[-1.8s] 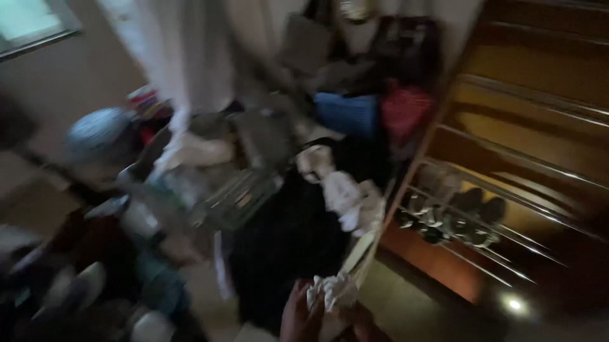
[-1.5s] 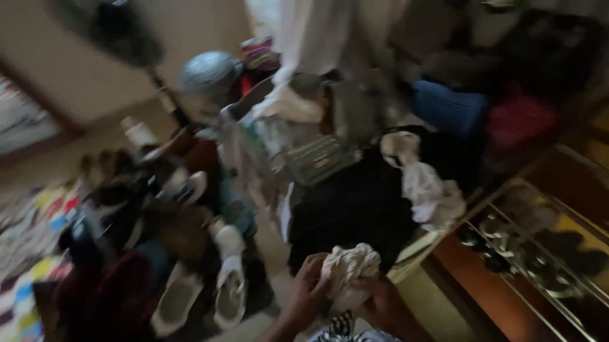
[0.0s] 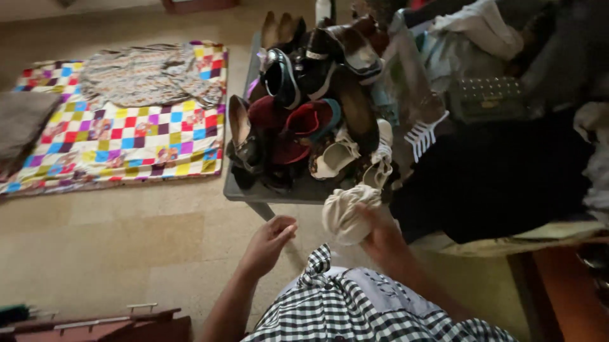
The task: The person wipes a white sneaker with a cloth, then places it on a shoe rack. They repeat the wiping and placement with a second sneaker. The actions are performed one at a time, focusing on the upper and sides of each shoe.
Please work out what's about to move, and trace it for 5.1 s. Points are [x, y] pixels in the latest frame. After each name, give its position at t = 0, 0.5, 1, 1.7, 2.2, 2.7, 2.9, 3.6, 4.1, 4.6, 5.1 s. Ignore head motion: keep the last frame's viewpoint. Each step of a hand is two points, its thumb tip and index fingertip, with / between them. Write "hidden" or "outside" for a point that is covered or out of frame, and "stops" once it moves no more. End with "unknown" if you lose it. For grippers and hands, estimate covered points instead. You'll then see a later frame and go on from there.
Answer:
crumpled white cloth: [348, 213] [393, 198] [408, 180] [429, 164] [428, 157] [424, 157] [429, 160] [440, 113] [394, 93] [400, 126] [440, 186]
dark flat shoe with brown insole: [354, 106] [354, 106] [354, 106] [354, 106] [397, 128] [392, 125] [394, 120] [433, 48] [410, 10] [421, 57] [421, 57]
left hand: [292, 227]/[294, 223] [329, 211]/[327, 206] [353, 178]/[349, 171] [398, 106]/[409, 84] [401, 97]/[400, 93] [390, 101]/[388, 99] [393, 90]/[391, 88] [415, 20]/[427, 12] [379, 33]/[384, 4] [375, 67]/[381, 40] [386, 173]/[400, 163]
right hand: [352, 223]/[351, 204] [405, 191]/[396, 185] [419, 172]/[416, 164] [437, 159]/[437, 155] [435, 151]/[433, 148] [432, 151]/[431, 149] [441, 154]/[440, 151] [449, 109]/[450, 103] [408, 87]/[406, 85] [410, 120]/[414, 115] [454, 184]/[457, 177]

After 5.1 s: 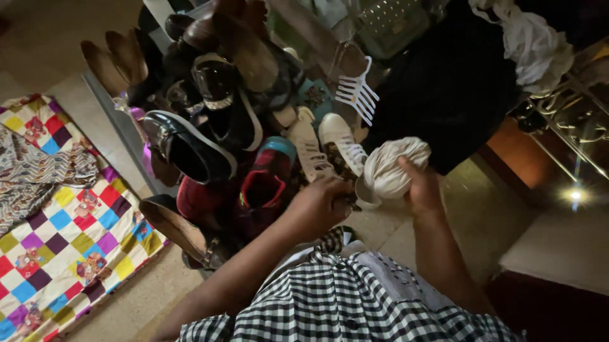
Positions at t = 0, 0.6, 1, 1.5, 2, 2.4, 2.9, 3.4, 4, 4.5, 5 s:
crumpled white cloth: [393, 166] [386, 193] [405, 194] [397, 202] [404, 207] [368, 218] [398, 201] [421, 206] [461, 214] [437, 180] [441, 208]
white sneaker with brown patterned sides: [346, 154] [346, 154] [346, 154] [346, 154] [346, 154] [346, 154] [394, 163] [429, 135] [395, 126] [417, 142] [428, 163]
left hand: [348, 206]/[353, 185] [371, 212]/[360, 191] [381, 222]/[366, 199] [379, 226]/[367, 207] [391, 232]/[385, 211] [380, 224]/[372, 202] [379, 212]/[371, 191] [404, 170]/[364, 139] [397, 173]/[368, 134] [402, 195]/[389, 141] [403, 217]/[399, 158]
right hand: [404, 159]/[402, 148] [389, 191]/[384, 191] [406, 194]/[401, 189] [404, 203]/[399, 196] [404, 212]/[404, 206] [366, 220]/[368, 202] [397, 208]/[399, 194] [414, 218]/[417, 183] [451, 224]/[454, 196] [451, 175]/[445, 156] [433, 184]/[412, 167]

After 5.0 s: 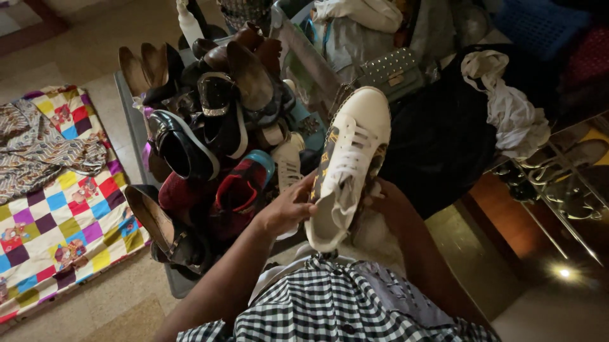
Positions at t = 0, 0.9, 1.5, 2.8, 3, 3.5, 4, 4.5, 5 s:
crumpled white cloth: [373, 223] [353, 232] [353, 233] [354, 239] [353, 237] [355, 227] [349, 213] [350, 218] [355, 219]
white sneaker with brown patterned sides: [349, 166] [332, 180] [332, 180] [328, 182] [328, 183] [341, 169] [365, 152] stops
left hand: [313, 208]/[335, 165] [329, 139]/[333, 131] [338, 141]/[336, 127] [346, 133]/[340, 127] [342, 132]/[340, 125] [308, 134]/[313, 125] [325, 187]/[325, 183] [328, 185]/[336, 165] [310, 173]/[333, 163]
right hand: [367, 197]/[355, 181] [345, 210]/[336, 191] [346, 208]/[337, 192] [343, 214]/[335, 199] [342, 213]/[336, 199] [355, 198]/[347, 191] [360, 188]/[361, 176] [359, 192]/[362, 179] [367, 194]/[368, 175]

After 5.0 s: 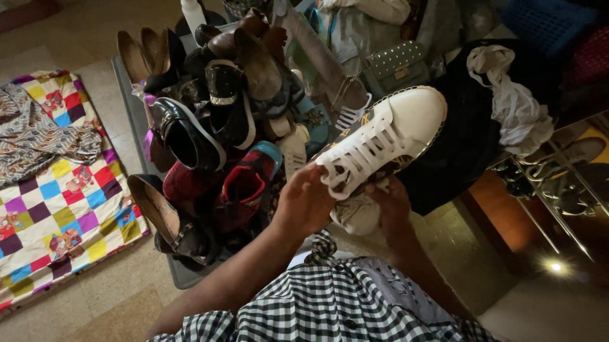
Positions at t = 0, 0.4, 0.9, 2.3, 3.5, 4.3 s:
crumpled white cloth: [357, 213] [355, 216] [428, 187] [338, 167] [426, 149] [387, 159]
white sneaker with brown patterned sides: [376, 147] [370, 149] [364, 144] [342, 164] [335, 164] [342, 165]
left hand: [314, 166]/[337, 157] [304, 154]/[339, 149] [307, 153]/[340, 145] [339, 207]/[343, 198] [295, 163]/[336, 160] [294, 162]/[343, 157]
right hand: [369, 188]/[370, 169] [367, 193]/[367, 171] [453, 172]/[460, 151] [322, 189]/[321, 173] [431, 128]/[435, 125] [370, 147]/[373, 152]

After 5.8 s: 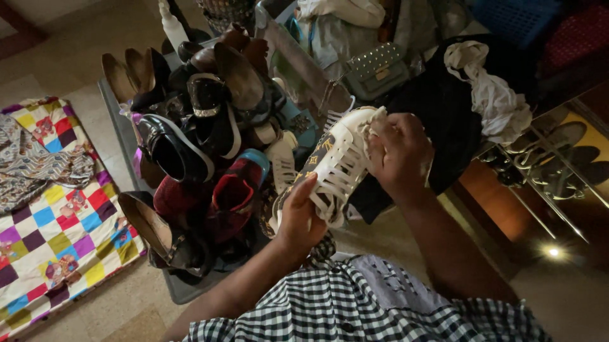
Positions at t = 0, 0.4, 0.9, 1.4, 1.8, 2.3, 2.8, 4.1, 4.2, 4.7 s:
crumpled white cloth: [379, 131] [389, 127] [385, 127] [394, 135] [371, 136] [341, 158] [337, 156] [384, 134] [398, 143] [402, 163]
white sneaker with brown patterned sides: [331, 169] [328, 170] [325, 174] [328, 172] [316, 180] [327, 175] [322, 179] [326, 169] [332, 164] [337, 154]
left hand: [311, 176]/[337, 171] [312, 178]/[337, 172] [314, 180]/[338, 176] [318, 187]/[335, 184] [323, 211]/[339, 203] [330, 210]/[339, 199] [329, 210]/[342, 192] [327, 206]/[335, 202] [327, 196]/[334, 193] [288, 165]/[334, 154]
right hand: [369, 137]/[371, 130] [364, 130]/[368, 127] [359, 132]/[360, 126] [390, 125]/[394, 122] [349, 144]/[355, 143] [317, 190]/[313, 181] [316, 193]/[315, 186] [367, 143]/[369, 138] [392, 133]/[394, 128] [359, 145]/[361, 146]

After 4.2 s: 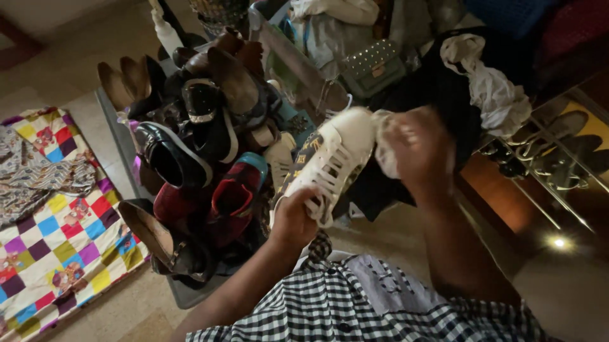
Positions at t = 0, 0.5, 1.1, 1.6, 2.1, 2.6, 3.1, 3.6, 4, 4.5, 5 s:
crumpled white cloth: [388, 143] [393, 163] [377, 143] [359, 157] [343, 187] [336, 201] [355, 189] [361, 166] [383, 147] [379, 132] [342, 212]
white sneaker with brown patterned sides: [325, 166] [328, 156] [317, 150] [308, 145] [306, 141] [298, 142] [321, 143] [327, 162] [316, 175] [311, 181] [311, 143]
left hand: [322, 198]/[328, 195] [280, 170]/[325, 157] [267, 166]/[319, 149] [262, 167]/[309, 149] [253, 160]/[304, 139] [247, 158]/[299, 134] [272, 170]/[321, 157] [291, 178]/[330, 164] [317, 193]/[335, 193] [322, 219]/[313, 181] [271, 157]/[308, 139]
right hand: [382, 132]/[384, 127] [349, 147]/[350, 148] [334, 159]/[335, 161] [350, 120]/[352, 117] [316, 194]/[317, 191] [316, 214]/[314, 205] [315, 201]/[317, 192] [347, 158]/[349, 149] [348, 142]/[350, 135] [342, 137]/[344, 134] [341, 193]/[341, 186]

